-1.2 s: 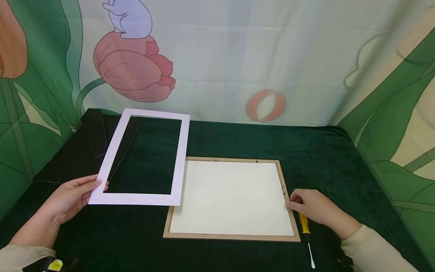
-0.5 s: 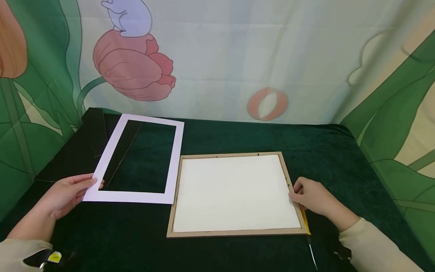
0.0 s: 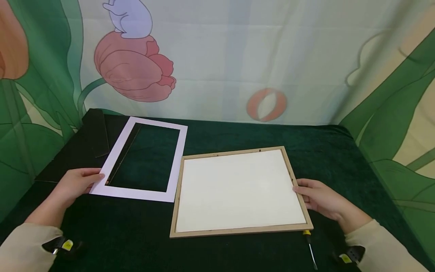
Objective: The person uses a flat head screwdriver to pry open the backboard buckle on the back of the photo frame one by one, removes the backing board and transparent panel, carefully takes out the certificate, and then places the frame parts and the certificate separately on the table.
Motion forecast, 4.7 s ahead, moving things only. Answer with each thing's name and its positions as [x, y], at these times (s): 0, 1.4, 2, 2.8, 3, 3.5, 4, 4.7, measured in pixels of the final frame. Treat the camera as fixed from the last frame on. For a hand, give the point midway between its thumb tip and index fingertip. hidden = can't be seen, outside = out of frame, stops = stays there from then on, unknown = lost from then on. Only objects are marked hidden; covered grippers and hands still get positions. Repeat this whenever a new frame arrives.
white mat border: [143, 159] [158, 154] stops
wooden photo frame: [237, 192] [228, 193] [219, 197] stops
pink-bordered certificate: [237, 191] [228, 192] [219, 197] [219, 196] [219, 196] hidden hidden [218, 194]
left hand: [113, 169] [170, 191] [170, 207] [170, 210] [170, 209] stops
right hand: [284, 181] [277, 185] [265, 198] [250, 210] [250, 208] unknown

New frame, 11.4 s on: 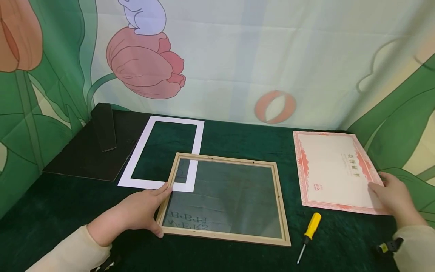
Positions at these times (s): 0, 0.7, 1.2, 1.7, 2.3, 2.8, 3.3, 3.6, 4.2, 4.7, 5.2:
left hand: [174, 204] [174, 204] [174, 204] [175, 204] [172, 197] [171, 200] [172, 190] [177, 186] [174, 180] [177, 183] [180, 189]

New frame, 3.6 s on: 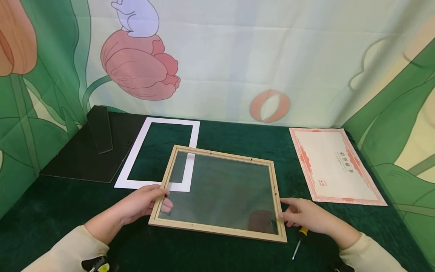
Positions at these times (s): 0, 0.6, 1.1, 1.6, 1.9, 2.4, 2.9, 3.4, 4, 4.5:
transparent panel: [220, 193] [221, 190] [221, 191] [221, 190] [221, 188] [222, 181] [226, 175] [231, 175] [250, 171] [256, 167]
left hand: [173, 186] [170, 181] [173, 183] [176, 189] [174, 187] [173, 182] [174, 178] [176, 182] [167, 194] [168, 196]
right hand: [273, 203] [273, 203] [273, 203] [273, 203] [273, 203] [273, 202] [272, 190] [277, 187] [289, 186] [293, 183]

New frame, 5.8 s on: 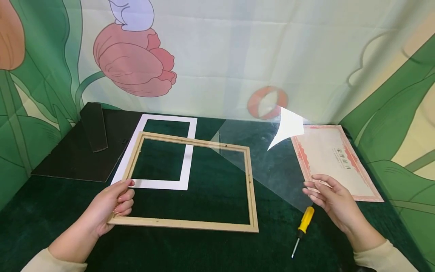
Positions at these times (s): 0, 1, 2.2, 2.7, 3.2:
wooden photo frame: [189, 181] [140, 165] [159, 167] [175, 171] hidden
transparent panel: [268, 155] [275, 158] [255, 156] stops
left hand: [140, 177] [92, 173] [105, 174] [123, 175] unknown
right hand: [305, 176] [305, 175] [261, 184] [252, 187] unknown

